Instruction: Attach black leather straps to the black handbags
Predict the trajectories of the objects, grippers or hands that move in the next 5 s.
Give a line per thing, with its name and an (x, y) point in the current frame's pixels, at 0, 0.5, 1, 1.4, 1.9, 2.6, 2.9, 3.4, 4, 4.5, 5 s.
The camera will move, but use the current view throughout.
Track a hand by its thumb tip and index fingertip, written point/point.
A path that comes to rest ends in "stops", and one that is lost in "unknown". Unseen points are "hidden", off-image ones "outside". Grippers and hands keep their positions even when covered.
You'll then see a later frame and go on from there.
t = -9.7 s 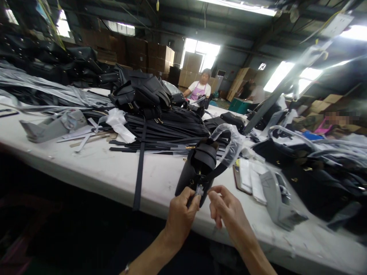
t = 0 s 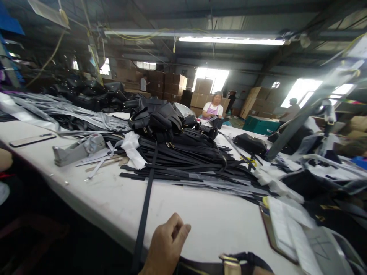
black handbag with gold clasp: (221, 267) (228, 256) (228, 246) (224, 238) (214, 241) (214, 241) (214, 241) (214, 241) (214, 241) (214, 241) (233, 254)
black leather strap in clear plastic sleeve: hidden hidden hidden hidden (207, 182) (220, 179) (238, 197) (250, 216) (251, 218) (252, 219) (254, 227)
left hand: (189, 225)/(183, 236) (201, 196)/(198, 201) (198, 210)/(204, 201) (197, 198)/(201, 199) (173, 189)/(184, 200) (181, 171)/(182, 170) (182, 171)/(175, 166) (179, 183)/(175, 178) (184, 185)/(182, 184) (207, 192)/(202, 189) (186, 209)/(191, 198)

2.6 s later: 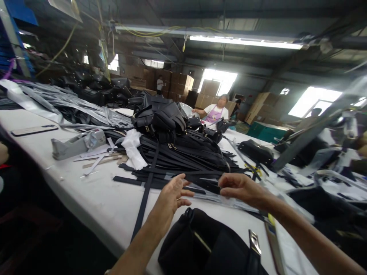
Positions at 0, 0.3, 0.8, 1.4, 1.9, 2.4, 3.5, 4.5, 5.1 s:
black handbag with gold clasp: (209, 248) (209, 248) (209, 248) (209, 248) (209, 248) (231, 270) outside outside outside
black leather strap in clear plastic sleeve: (227, 191) (248, 218) (267, 248) (266, 248) (270, 255) (268, 258) outside outside outside
left hand: (184, 179)/(184, 177) (186, 181)/(177, 173) (181, 196)/(176, 188) (187, 198)/(185, 195) (214, 212)/(207, 204) (186, 225)/(193, 211) (193, 225)/(197, 215) (192, 229)/(195, 217) (199, 230)/(200, 220)
right hand: (220, 192)/(221, 191) (253, 222)/(245, 222) (274, 242)/(268, 258) (273, 244)/(273, 261) (220, 230)/(210, 204) (218, 228)/(215, 220) (200, 227)/(193, 219) (201, 221)/(198, 225) (203, 220)/(204, 230)

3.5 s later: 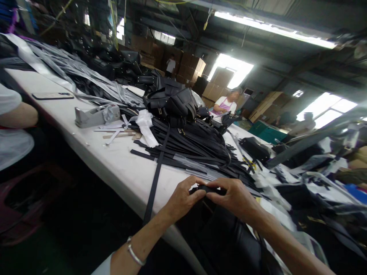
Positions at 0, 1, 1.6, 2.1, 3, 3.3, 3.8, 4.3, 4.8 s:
black handbag with gold clasp: (224, 237) (223, 237) (227, 241) (221, 237) (217, 239) (216, 242) (216, 244) (219, 245) (219, 246)
black leather strap in clear plastic sleeve: (255, 225) (250, 224) (255, 228) (250, 223) (221, 196) (221, 197) (222, 198) (227, 199) (231, 191)
left hand: (204, 192)/(208, 185) (202, 194)/(205, 187) (206, 196)/(208, 189) (200, 189)/(203, 188) (175, 184)/(169, 188) (170, 184)/(165, 188) (166, 182)/(166, 181) (200, 194)/(202, 194) (205, 195)/(207, 196)
right hand: (209, 193)/(204, 188) (210, 190)/(207, 192) (212, 190)/(211, 197) (206, 187)/(203, 186) (209, 197)/(206, 191) (209, 198)/(205, 191) stops

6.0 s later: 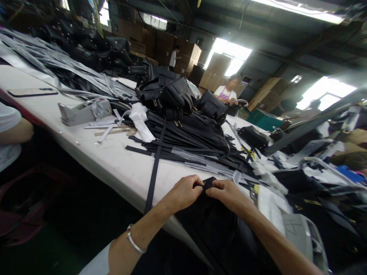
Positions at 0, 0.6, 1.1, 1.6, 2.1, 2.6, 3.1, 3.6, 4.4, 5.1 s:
black handbag with gold clasp: (218, 233) (215, 221) (220, 231) (223, 234) (243, 243) (267, 256) (246, 241) outside outside (245, 245)
black leather strap in clear plastic sleeve: (235, 180) (248, 182) (237, 181) (237, 180) (250, 189) (247, 196) (274, 188) (303, 170) (261, 191) (244, 156)
left hand: (200, 189)/(204, 190) (203, 189)/(198, 187) (200, 190)/(199, 185) (199, 185)/(197, 179) (202, 195)/(204, 186) (244, 208)/(241, 183) (221, 166)/(218, 160) outside/(326, 260) (302, 196)/(287, 202) (188, 221)/(184, 199)
right hand: (209, 192)/(210, 197) (207, 194)/(203, 189) (210, 192)/(205, 190) (210, 187)/(207, 188) (257, 204)/(242, 183) (243, 185)/(239, 190) (330, 231)/(299, 218) (361, 218)/(328, 216) outside (276, 246)/(263, 245)

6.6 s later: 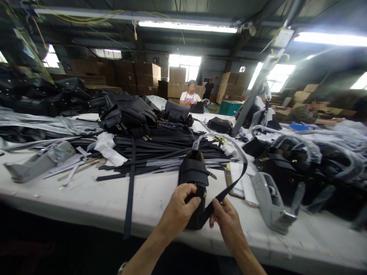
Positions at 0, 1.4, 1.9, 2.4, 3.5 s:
black handbag with gold clasp: (193, 187) (181, 207) (179, 212) (175, 209) (178, 207)
black leather strap in clear plastic sleeve: (236, 147) (238, 142) (242, 143) (236, 143) (231, 155)
left hand: (199, 199)/(202, 199) (193, 191)/(199, 175) (195, 190)/(187, 191) (201, 189)/(202, 186) (216, 202)/(222, 193)
right hand: (212, 199)/(211, 201) (215, 179)/(219, 181) (217, 179)/(221, 178) (212, 180)/(216, 183) (223, 205)/(220, 198)

